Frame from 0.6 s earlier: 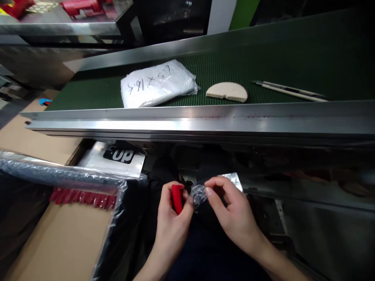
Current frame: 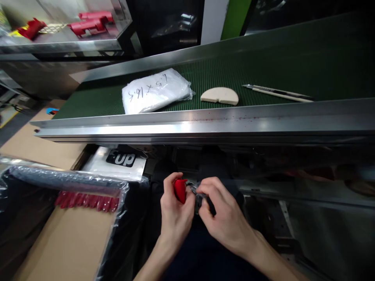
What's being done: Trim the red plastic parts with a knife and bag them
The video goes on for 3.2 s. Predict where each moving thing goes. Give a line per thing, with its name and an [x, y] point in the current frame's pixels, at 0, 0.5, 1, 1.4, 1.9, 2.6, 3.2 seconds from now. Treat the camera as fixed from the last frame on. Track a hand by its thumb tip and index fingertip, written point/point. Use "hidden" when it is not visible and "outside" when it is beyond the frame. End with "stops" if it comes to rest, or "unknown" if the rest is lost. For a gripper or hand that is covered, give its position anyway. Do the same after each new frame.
red plastic part: [180, 190] [219, 187] [197, 209] [196, 198] [182, 216] [169, 216] [174, 203]
small clear plastic bag: [196, 195] [190, 197] [179, 189] [176, 189] [171, 203] [168, 198] [159, 195]
left hand: [188, 188]/[181, 176] [181, 189]/[176, 180] [182, 191]/[184, 194] [181, 206]/[185, 206] [166, 206]/[171, 209] [159, 207]/[164, 208] [164, 204]/[168, 206]
right hand: [209, 201]/[199, 196] [243, 212]/[239, 206] [226, 233]/[208, 225] [214, 217]/[208, 214] [208, 222]/[193, 222] [188, 225]/[175, 222] [188, 213]/[182, 210]

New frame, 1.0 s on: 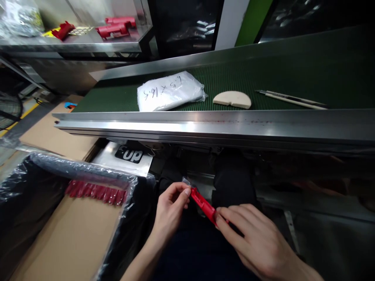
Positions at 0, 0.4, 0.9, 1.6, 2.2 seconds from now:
red plastic part: [204, 205] [204, 195] [188, 211] [175, 211] [179, 199]
small clear plastic bag: [187, 185] [183, 185] [178, 198] [175, 194] [165, 191]
left hand: [190, 187]/[191, 190] [188, 202]/[191, 202] [173, 200]/[178, 204] [166, 201]/[170, 203] [170, 199]/[173, 202]
right hand: [233, 230]/[215, 221] [221, 215]/[215, 210] [215, 219]/[199, 218] [194, 221]/[182, 217] [193, 210]/[188, 207]

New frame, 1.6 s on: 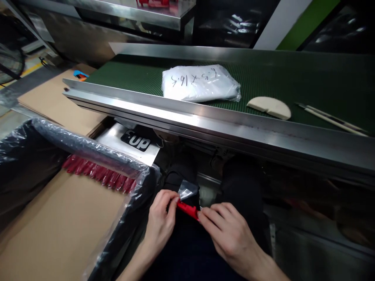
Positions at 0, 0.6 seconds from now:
red plastic part: [188, 209] [190, 197]
small clear plastic bag: [187, 191] [174, 185]
right hand: [209, 224]/[196, 217] [204, 211]/[199, 207]

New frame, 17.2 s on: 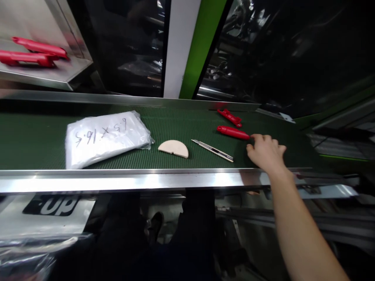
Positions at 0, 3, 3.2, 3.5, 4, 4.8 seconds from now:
red plastic part: [234, 133] outside outside [112, 273] [115, 267] [132, 267]
slim utility knife: [213, 151] hidden outside [182, 274] [184, 268] [194, 247]

